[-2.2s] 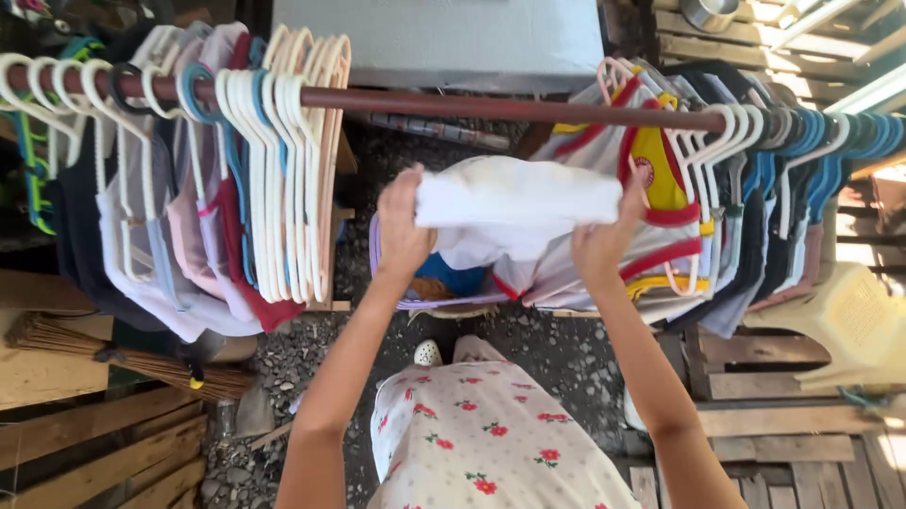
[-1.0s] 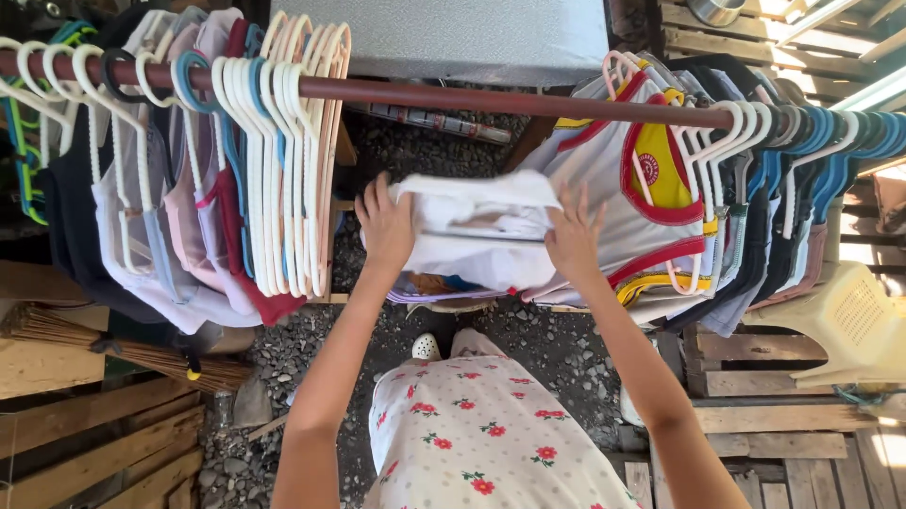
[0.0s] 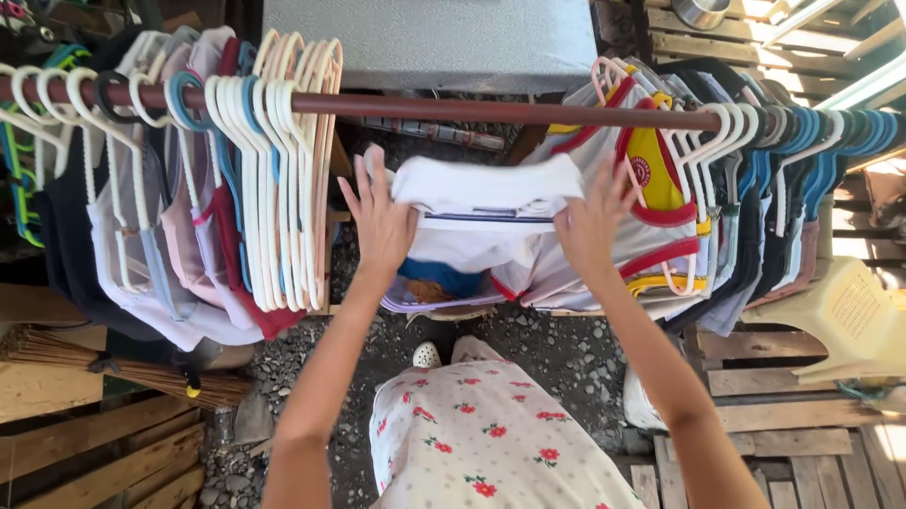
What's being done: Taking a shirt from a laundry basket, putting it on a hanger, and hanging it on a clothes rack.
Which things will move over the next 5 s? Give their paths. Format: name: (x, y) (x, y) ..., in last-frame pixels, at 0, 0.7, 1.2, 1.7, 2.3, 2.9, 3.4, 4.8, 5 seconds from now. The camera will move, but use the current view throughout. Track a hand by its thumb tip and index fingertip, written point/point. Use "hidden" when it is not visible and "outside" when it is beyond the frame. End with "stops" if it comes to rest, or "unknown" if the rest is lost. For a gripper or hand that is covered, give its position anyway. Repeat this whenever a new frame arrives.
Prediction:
white shirt: (484, 212) (484, 214) (474, 232) (469, 237) (490, 209) (478, 226) (482, 226) (475, 225) (479, 215)
left hand: (417, 188)/(408, 182) (396, 212)/(405, 197) (408, 217)/(408, 211) (405, 206)/(407, 213) (407, 213)/(416, 205) (403, 196)/(404, 194) (398, 193)/(406, 194) (401, 218)/(406, 202) (396, 203)/(399, 195)
right hand: (564, 205)/(568, 193) (561, 219)/(562, 192) (564, 229)/(566, 205) (563, 230)/(563, 207) (565, 218)/(562, 193) (565, 217)/(560, 194) (566, 219)/(566, 196) (564, 226)/(562, 198) (563, 212)/(558, 187)

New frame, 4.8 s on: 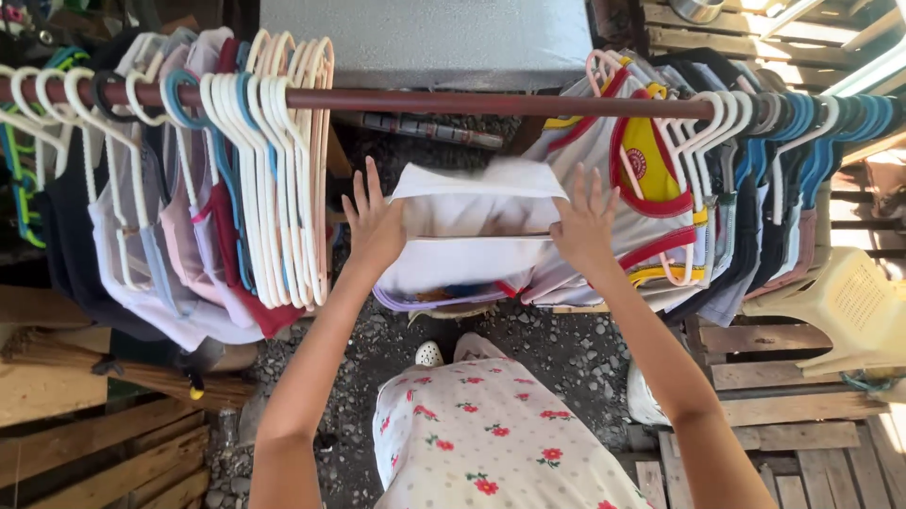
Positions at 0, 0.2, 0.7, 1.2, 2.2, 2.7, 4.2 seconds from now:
white shirt: (470, 229) (474, 219) (473, 211) (468, 229) (485, 252) (430, 238) (460, 265)
left hand: (397, 223)/(401, 207) (391, 209)/(394, 201) (391, 199)/(395, 192) (391, 197)/(394, 199) (482, 209)/(478, 199) (427, 145)/(435, 167) (455, 220)/(464, 233)
right hand: (559, 228)/(557, 201) (557, 215)/(552, 190) (553, 211)/(549, 187) (559, 208)/(557, 186) (518, 191)/(514, 162) (473, 280)/(469, 274) (481, 265)/(487, 235)

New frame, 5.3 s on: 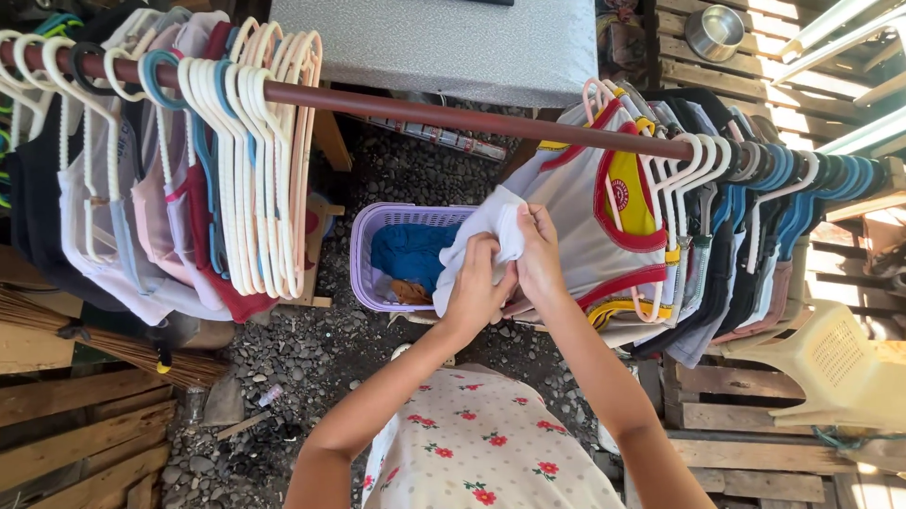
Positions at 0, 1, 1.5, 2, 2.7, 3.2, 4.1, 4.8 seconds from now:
white shirt: (484, 238) (481, 247) (493, 256) (476, 255) (478, 293) (469, 243) (469, 260) (466, 285)
left hand: (513, 264)/(498, 251) (513, 260)/(502, 251) (517, 266)/(507, 259) (510, 253)/(509, 258) (502, 268)/(496, 250) (394, 156)/(406, 164) (449, 226)/(435, 216) (497, 217)/(507, 226)
right hand: (523, 204)/(514, 210) (530, 195)/(521, 201) (534, 203)/(529, 209) (524, 204)/(519, 211) (520, 209)/(512, 223) (578, 233)/(590, 233) (525, 183)/(515, 196) (507, 236)/(514, 208)

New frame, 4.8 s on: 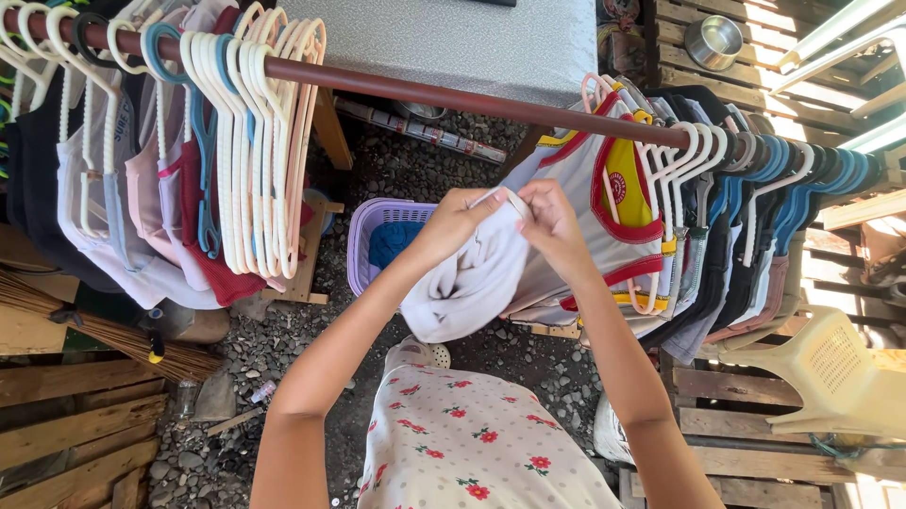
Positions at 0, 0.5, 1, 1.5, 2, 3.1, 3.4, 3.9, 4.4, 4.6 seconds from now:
white shirt: (470, 269) (460, 237) (462, 241) (462, 242) (466, 238) (463, 246) (461, 253) (464, 228) (487, 266) (485, 267)
left hand: (502, 199)/(512, 209) (443, 140)/(456, 173) (486, 184)/(496, 190) (474, 181)/(486, 168) (484, 182)/(489, 151) (498, 200)/(503, 169) (504, 199)/(512, 175) (458, 173)/(432, 139) (507, 203)/(504, 201) (506, 199)/(503, 198)
right hand: (512, 220)/(518, 192) (519, 250)/(516, 239) (479, 236)/(477, 225) (466, 258)/(470, 261) (469, 262)/(464, 254) (474, 234)/(481, 227) (470, 243)/(478, 238) (522, 218)/(521, 212) (513, 209)/(513, 208) (504, 217)/(505, 213)

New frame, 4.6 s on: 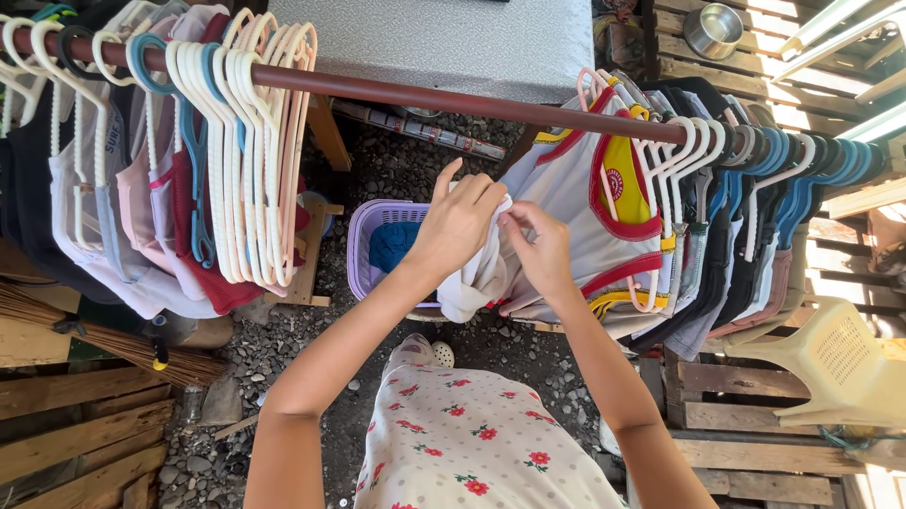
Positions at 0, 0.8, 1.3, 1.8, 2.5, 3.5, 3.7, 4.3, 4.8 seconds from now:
white shirt: (481, 266) (472, 262) (481, 230) (500, 263) (493, 242) (445, 232) (449, 222) (453, 246) (430, 223)
left hand: (502, 197)/(498, 197) (504, 189)/(505, 183) (407, 141)/(406, 140) (507, 227)/(505, 224) (480, 219)/(479, 202) (457, 174)/(475, 184) (427, 165)/(444, 174) (464, 239)/(456, 232) (417, 169)/(427, 188)
right hand: (500, 216)/(501, 211) (465, 239)/(466, 231) (538, 193)/(533, 210) (550, 182)/(540, 198) (534, 174)/(526, 195) (470, 245)/(469, 222) (471, 227)/(472, 227) (475, 191)/(481, 207) (448, 241)/(477, 203)

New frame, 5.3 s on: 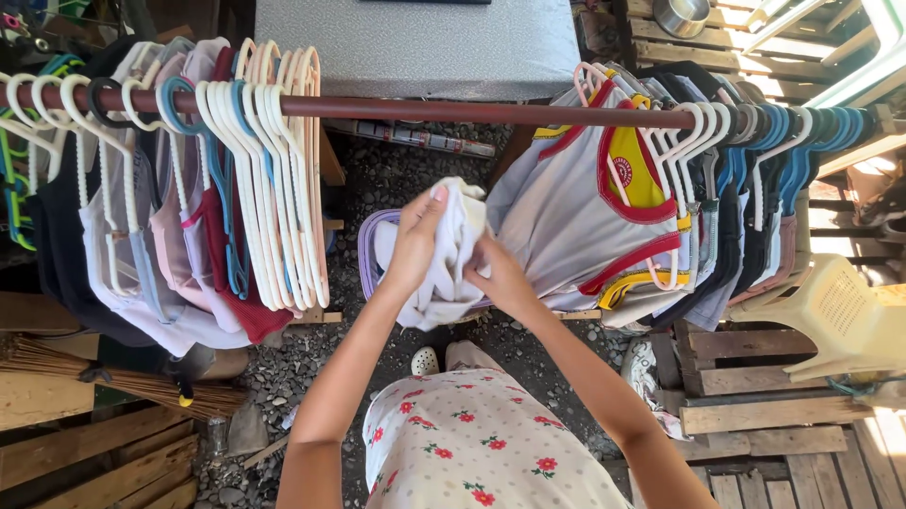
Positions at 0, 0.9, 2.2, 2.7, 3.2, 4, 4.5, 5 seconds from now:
white shirt: (446, 254) (501, 236) (469, 237) (453, 237) (488, 249) (454, 257) (467, 254) (469, 247)
left hand: (442, 192)/(463, 193) (499, 258)/(479, 231) (459, 218)/(463, 222) (386, 181)/(395, 183) (472, 246)/(466, 233) (479, 252)/(477, 220) (466, 245)/(445, 202) (414, 214)/(410, 193)
right hand: (459, 271)/(468, 253) (538, 185)/(528, 157) (476, 232)/(507, 191) (512, 232)/(511, 223) (505, 188)/(500, 195) (515, 231)/(507, 227) (508, 247)/(500, 235) (596, 219)/(580, 197)

